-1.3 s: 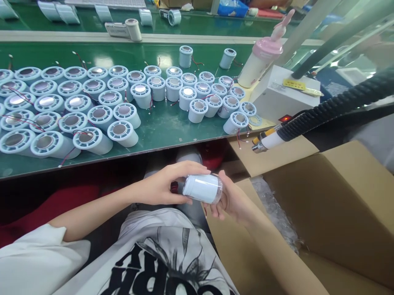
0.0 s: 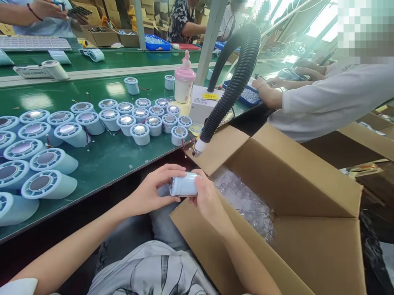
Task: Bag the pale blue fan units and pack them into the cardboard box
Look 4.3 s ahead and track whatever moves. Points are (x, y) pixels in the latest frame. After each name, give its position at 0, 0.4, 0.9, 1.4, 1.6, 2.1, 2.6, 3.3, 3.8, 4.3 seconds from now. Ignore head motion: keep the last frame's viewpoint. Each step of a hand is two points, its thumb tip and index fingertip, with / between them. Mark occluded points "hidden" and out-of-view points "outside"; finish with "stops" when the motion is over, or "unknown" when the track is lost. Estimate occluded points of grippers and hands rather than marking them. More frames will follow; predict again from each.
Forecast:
pale blue fan unit: (183, 185) (175, 186) (174, 190) (162, 195) (164, 195) (163, 205) (164, 204) (167, 208) (169, 209) (171, 211)
clear plastic cover: (192, 184) (246, 207) hidden hidden hidden hidden hidden hidden hidden hidden
clear plastic cover: hidden hidden hidden hidden hidden (202, 193) (175, 202) (175, 206) (176, 208) (179, 209)
left hand: (179, 200)/(186, 176) (174, 199)/(175, 174) (179, 172)/(182, 181) (162, 176)/(172, 187) (163, 176)/(172, 186) (171, 189)/(173, 196) (167, 223)/(174, 190) (162, 229)/(174, 187) (161, 231)/(174, 190) (161, 235)/(173, 194)
right hand: (197, 173)/(187, 179) (254, 206)/(247, 193) (298, 218)/(290, 216) (223, 187)/(224, 184) (221, 188)/(223, 188) (204, 202)/(195, 185) (179, 194)/(181, 201) (180, 218)/(175, 197) (180, 204)/(178, 197) (182, 188)/(174, 215)

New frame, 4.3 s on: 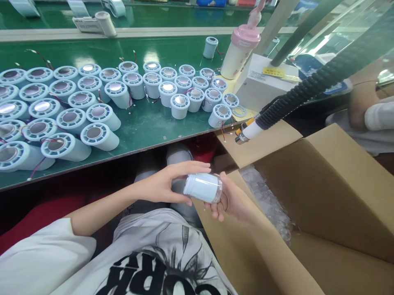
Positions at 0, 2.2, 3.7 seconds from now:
pale blue fan unit: (180, 106) (175, 105) (195, 177)
clear plastic cover: hidden (275, 172) (205, 178)
left hand: (191, 206)/(211, 172) (187, 118)/(171, 104) (195, 194)/(202, 164)
right hand: (215, 169)/(203, 192) (290, 162)/(274, 166) (212, 176)/(211, 182)

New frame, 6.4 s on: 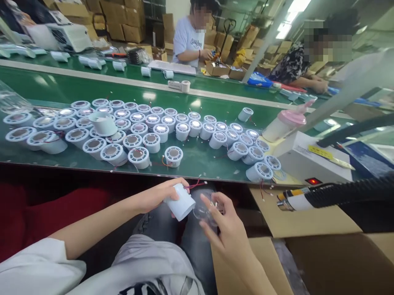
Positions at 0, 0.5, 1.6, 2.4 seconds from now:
pale blue fan unit: (180, 202) (197, 208) (208, 222) (210, 223)
clear plastic cover: (206, 209) (208, 213) (217, 224) (220, 225)
left hand: (181, 197)/(187, 192) (201, 229)/(209, 197) (199, 241)/(219, 205) (199, 240)/(221, 205)
right hand: (206, 220)/(200, 196) (211, 212)/(212, 222) (219, 234)/(219, 212) (224, 205)/(214, 217)

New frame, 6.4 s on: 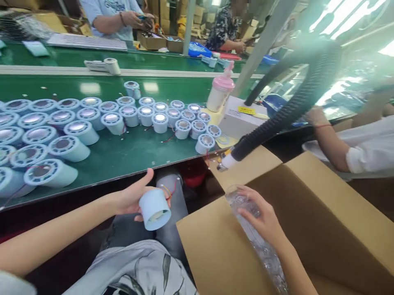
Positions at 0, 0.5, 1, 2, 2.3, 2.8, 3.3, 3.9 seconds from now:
pale blue fan unit: (155, 209) (146, 227) (158, 216) (215, 174) (207, 189) (182, 220) (179, 224) (179, 225)
clear plastic cover: (240, 201) (176, 211) (172, 214) (220, 178) (212, 192) (193, 220) (190, 223) (191, 224)
left hand: (156, 167)/(169, 201) (163, 223)/(164, 219) (161, 235)/(174, 200) (215, 176)/(216, 166) (202, 199)/(211, 175) (171, 241)/(192, 198) (169, 245)/(189, 201) (168, 246)/(189, 205)
right hand: (237, 205)/(235, 193) (177, 225)/(171, 225) (180, 204)/(181, 222) (215, 188)/(221, 176) (209, 204)/(212, 189) (193, 237)/(195, 209) (195, 219)/(194, 210) (194, 200)/(184, 229)

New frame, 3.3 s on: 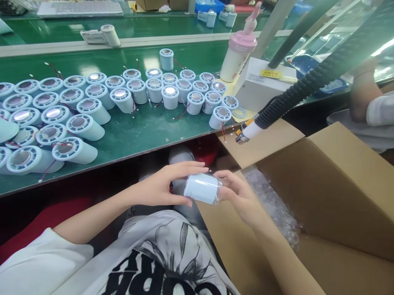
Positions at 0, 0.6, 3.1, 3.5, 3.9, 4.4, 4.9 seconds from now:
pale blue fan unit: (122, 100) (122, 100) (124, 124) (154, 144) (175, 174) (180, 188) (185, 184)
clear plastic cover: hidden hidden hidden (205, 180) (198, 170) (200, 179) (196, 185)
left hand: (191, 208)/(209, 170) (190, 210)/(209, 173) (129, 128)/(124, 117) (150, 149)/(156, 135) (177, 157)/(184, 169) (188, 170)/(189, 177) (187, 202)/(195, 171)
right hand: (215, 186)/(212, 179) (212, 170)/(203, 196) unknown

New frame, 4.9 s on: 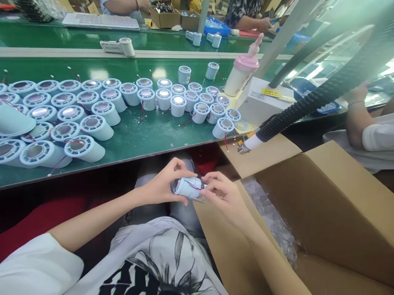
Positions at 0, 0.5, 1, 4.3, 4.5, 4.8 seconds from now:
pale blue fan unit: (188, 188) (192, 190) (197, 189) hidden hidden hidden
pale blue fan unit: (147, 98) (147, 98) (147, 98) (137, 137) (154, 159) (180, 184)
clear plastic cover: (198, 190) (201, 192) (206, 190) hidden hidden hidden
clear plastic cover: hidden hidden hidden hidden (204, 191) (206, 168)
left hand: (189, 206)/(198, 176) (191, 203)/(198, 173) (192, 205)/(205, 173) (136, 150)/(145, 133) (162, 144)/(154, 150) (191, 165)/(191, 178)
right hand: (202, 189)/(204, 199) (204, 203)/(200, 187) (208, 203)/(207, 181) unknown

